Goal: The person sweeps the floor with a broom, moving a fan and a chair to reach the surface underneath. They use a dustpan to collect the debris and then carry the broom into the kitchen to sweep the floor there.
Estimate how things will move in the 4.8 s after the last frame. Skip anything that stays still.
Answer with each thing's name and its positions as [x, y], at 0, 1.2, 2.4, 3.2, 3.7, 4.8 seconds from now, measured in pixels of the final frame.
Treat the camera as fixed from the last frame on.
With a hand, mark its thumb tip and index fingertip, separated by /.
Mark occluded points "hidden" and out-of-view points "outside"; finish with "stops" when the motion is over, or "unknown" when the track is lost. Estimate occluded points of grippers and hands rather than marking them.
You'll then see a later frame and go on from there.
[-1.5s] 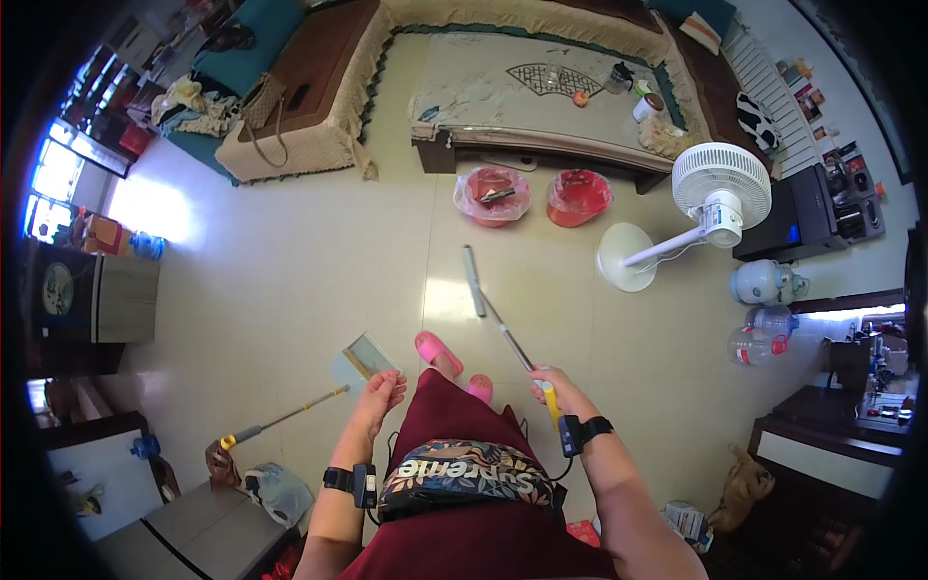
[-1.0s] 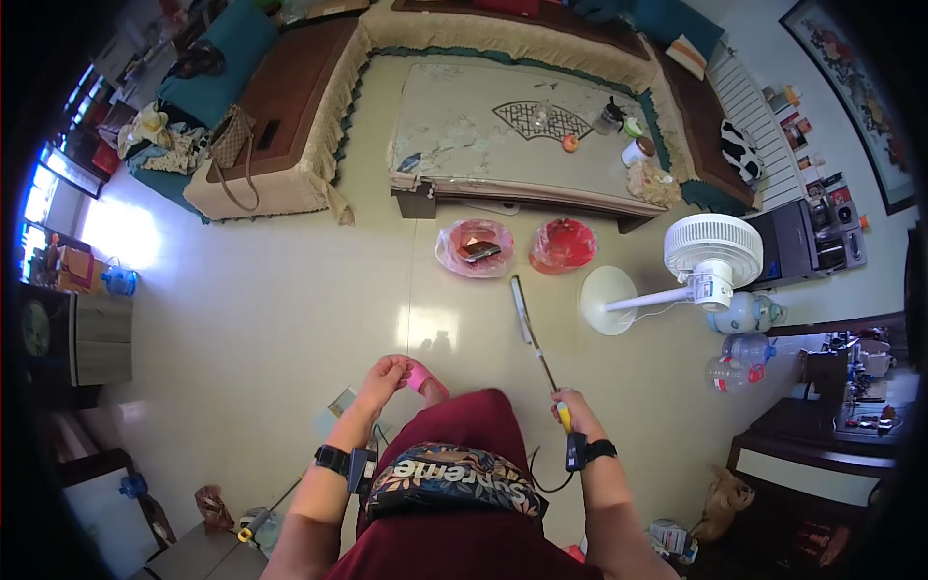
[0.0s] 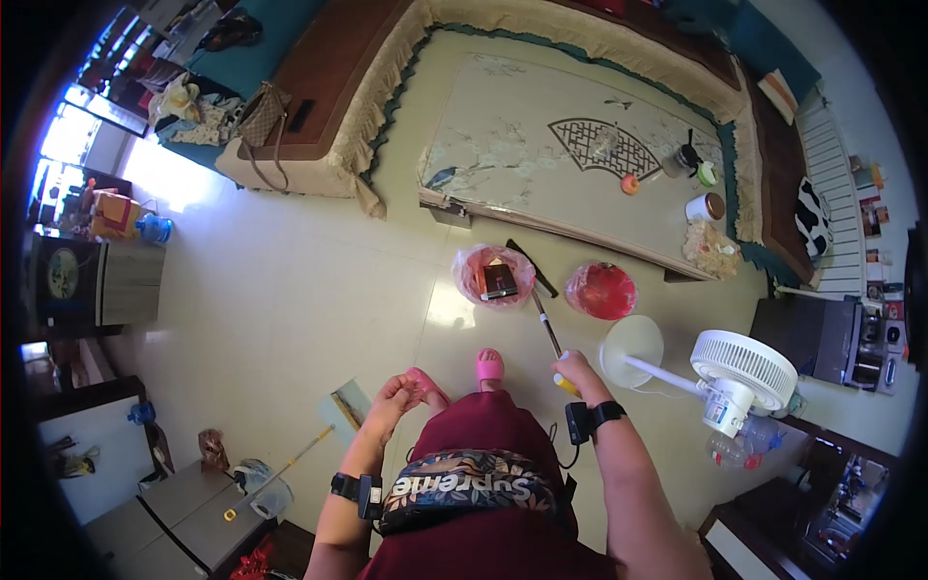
broom with yellow grip: [544, 318] [523, 320] [556, 374] [554, 386] [470, 374] [353, 338]
red bin with pink liner and dark box: [493, 277] [433, 304] [515, 266] stops
left hand: [410, 385]/[417, 379] [374, 399]/[379, 393] [389, 382]/[395, 371] [414, 379]/[422, 371] [345, 408]/[353, 402] [283, 391]/[291, 388]
right hand: [554, 365]/[559, 362] [555, 363]/[555, 358] [591, 416]/[588, 410] [583, 432]/[585, 423] [512, 403]/[513, 399] [374, 369]/[382, 362]

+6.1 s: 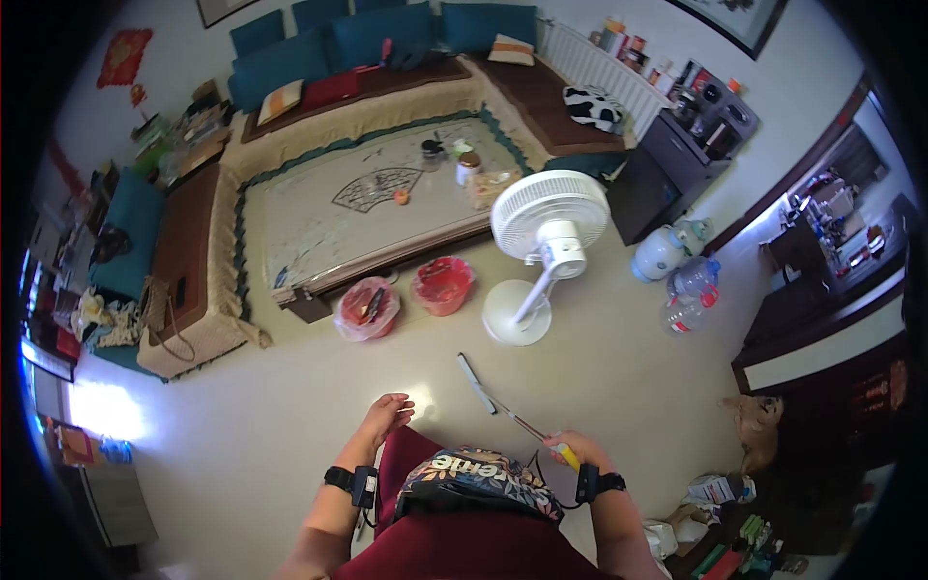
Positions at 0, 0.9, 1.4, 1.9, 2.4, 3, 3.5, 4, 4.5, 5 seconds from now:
broom with yellow grip: [510, 415] [663, 334] [665, 251] [615, 193] [560, 151] [521, 98] [510, 95] [498, 85] [467, 79] [488, 59]
left hand: [401, 400]/[406, 398] [655, 285]/[651, 289] [654, 221]/[650, 226] [603, 160]/[604, 163] [559, 143]/[558, 148] [536, 105]/[536, 109] [503, 87]/[503, 90] [473, 77]/[473, 81] [474, 68]/[475, 70] [470, 62]/[471, 64]
right hand: [546, 442]/[551, 441] [675, 362]/[675, 367] [687, 274]/[683, 273] [642, 203]/[637, 203] [584, 157]/[580, 161] [543, 102]/[541, 105] [533, 90]/[533, 94] [522, 78]/[520, 81] [491, 73]/[488, 77] [504, 55]/[506, 56]

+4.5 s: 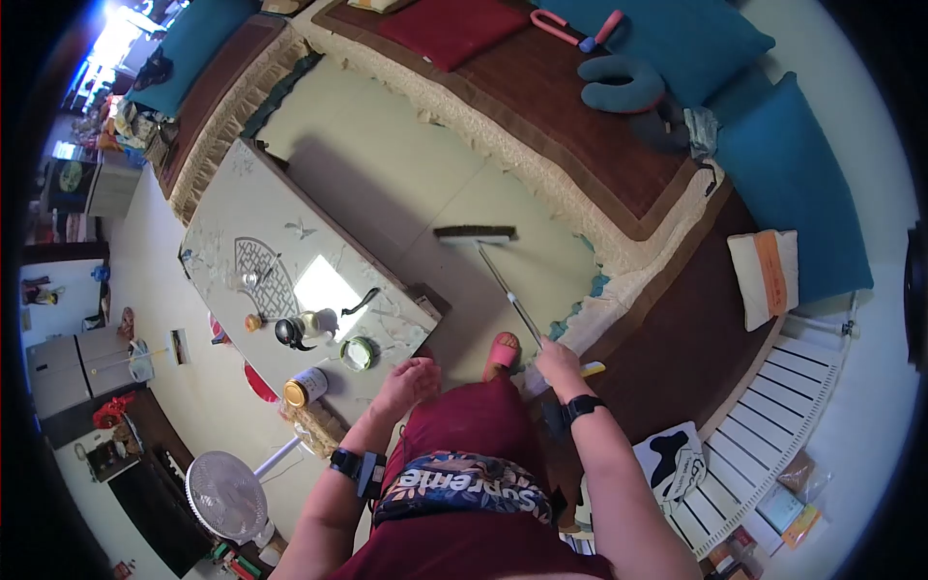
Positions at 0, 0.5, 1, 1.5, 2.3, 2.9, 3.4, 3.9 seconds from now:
broom with yellow grip: [512, 297] [594, 328] [482, 265] [447, 257] [413, 179] [484, 170] [406, 121] [405, 114]
left hand: [422, 364]/[429, 362] [444, 340]/[450, 339] [401, 311]/[409, 311] [361, 300]/[370, 298] [377, 256]/[384, 253] [371, 230]/[377, 230] [366, 184]/[372, 185] [315, 145]/[320, 146]
right hand: [544, 355]/[545, 341] [616, 375]/[615, 381] [501, 311]/[506, 313] [484, 292]/[486, 298] [460, 167]/[468, 170] [543, 174]/[542, 169] [455, 122]/[460, 122] [449, 103]/[456, 104]

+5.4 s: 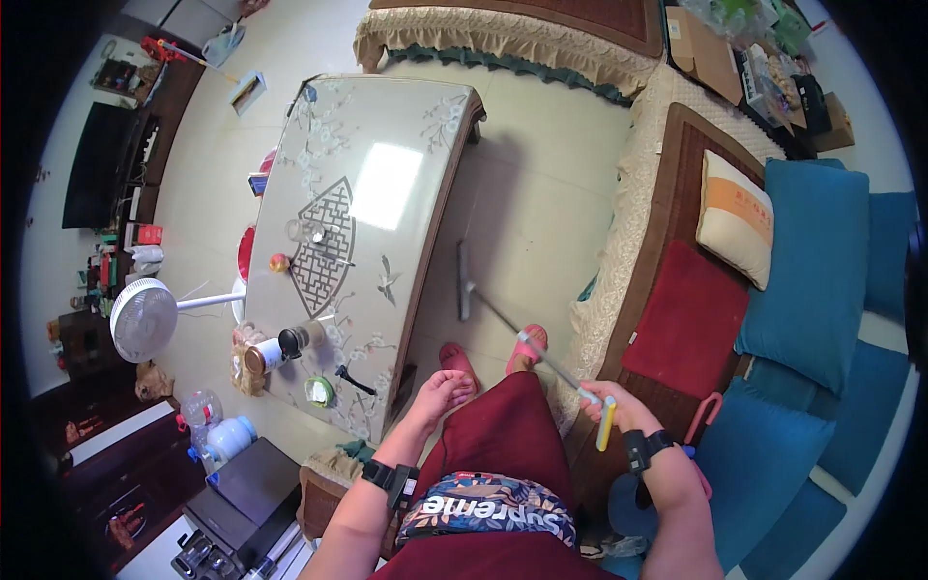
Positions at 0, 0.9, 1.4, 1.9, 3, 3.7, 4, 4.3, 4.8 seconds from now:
broom with yellow grip: [522, 336] [494, 287] [507, 222] [559, 251] [596, 307] [603, 228] [589, 158] [599, 245] [596, 163]
left hand: [457, 377]/[462, 375] [473, 374]/[476, 372] [487, 367]/[490, 367] [492, 367]/[494, 366] [514, 355]/[516, 353] [533, 266]/[536, 266] [518, 172]/[521, 176] [523, 132]/[527, 137] [519, 114]/[522, 119]
right hand: [584, 383]/[585, 391] [558, 301]/[554, 304] [551, 253]/[548, 258] [597, 310]/[593, 316] [618, 382]/[622, 371] [626, 283]/[629, 284] [621, 216]/[625, 219] [640, 319]/[642, 311] [630, 215]/[632, 214]

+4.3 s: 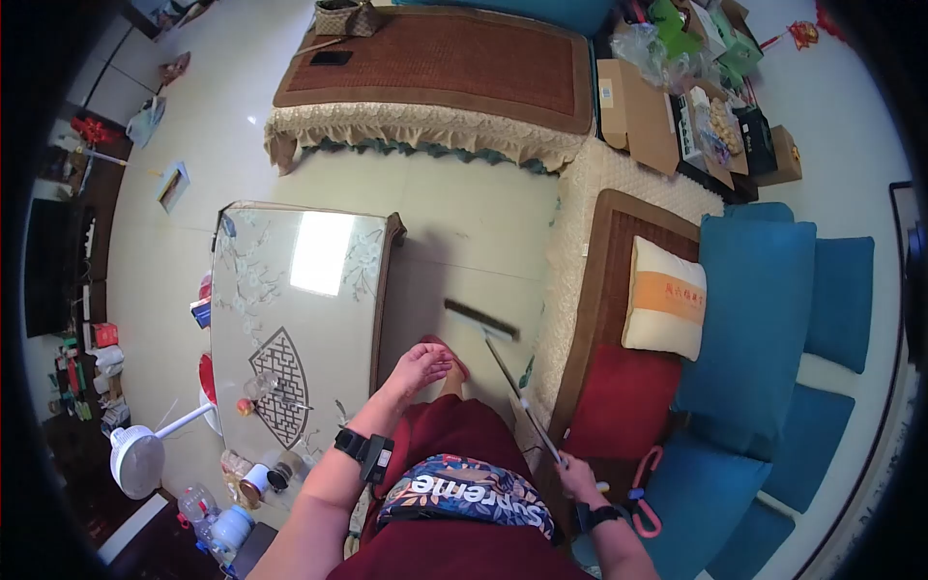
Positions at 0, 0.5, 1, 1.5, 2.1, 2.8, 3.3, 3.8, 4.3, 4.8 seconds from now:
broom with yellow grip: [522, 400] [516, 319] [517, 273] [518, 236] [570, 175] [492, 168] [447, 175] [374, 143] [402, 152] [314, 117]
left hand: [439, 351]/[443, 350] [432, 334]/[436, 332] [412, 309]/[419, 309] [433, 283]/[438, 284] [487, 206]/[489, 207] [423, 185]/[426, 186] [427, 179]/[433, 181] [375, 179]/[383, 179] [339, 177]/[346, 176] [323, 153]/[329, 152]
right hand: [558, 465]/[562, 453] [548, 377]/[552, 368] [551, 338]/[552, 336] [517, 265]/[515, 272] [608, 211]/[606, 220] [547, 198]/[542, 200] [493, 193]/[493, 201] [423, 153]/[427, 163] [464, 142]/[457, 139] [359, 103]/[356, 103]

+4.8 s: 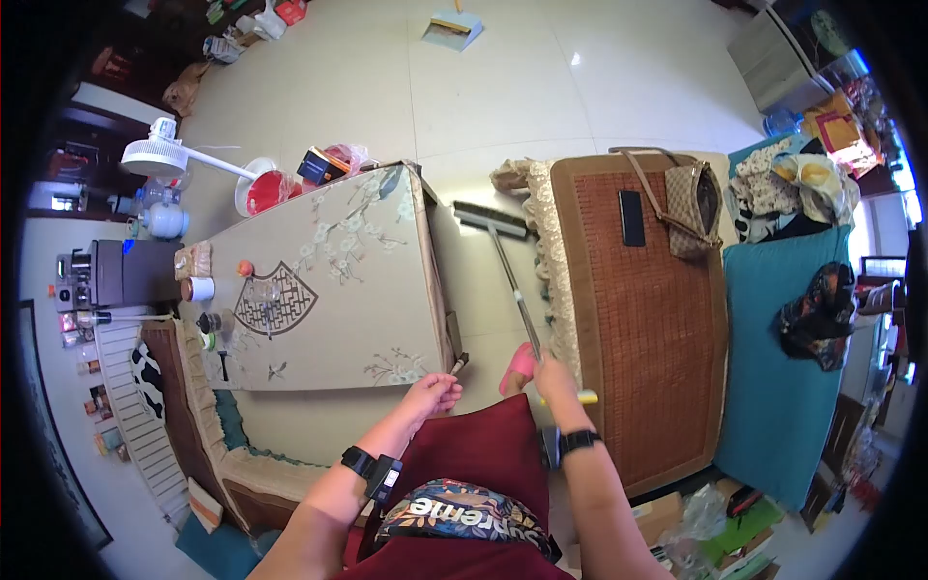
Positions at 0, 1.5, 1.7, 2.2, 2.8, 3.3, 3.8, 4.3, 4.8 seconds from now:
broom with yellow grip: [518, 296] [509, 189] [514, 184] [514, 207] [503, 161] [495, 249] [494, 189] [513, 221] [511, 195]
left hand: [447, 378]/[454, 378] [454, 242]/[463, 243] [468, 222]/[476, 225] [445, 222]/[453, 223] [450, 241]/[458, 243] [450, 233]/[458, 236] [463, 228]/[470, 230] [493, 215]/[499, 219] [495, 220]/[501, 224]
right hand: [536, 363]/[542, 347] [557, 228]/[563, 219] [565, 219]/[569, 212] [571, 243]/[576, 234] [548, 201]/[551, 195] [549, 270]/[550, 263] [540, 227]/[549, 227] [543, 219]/[550, 231] [565, 207]/[567, 219]

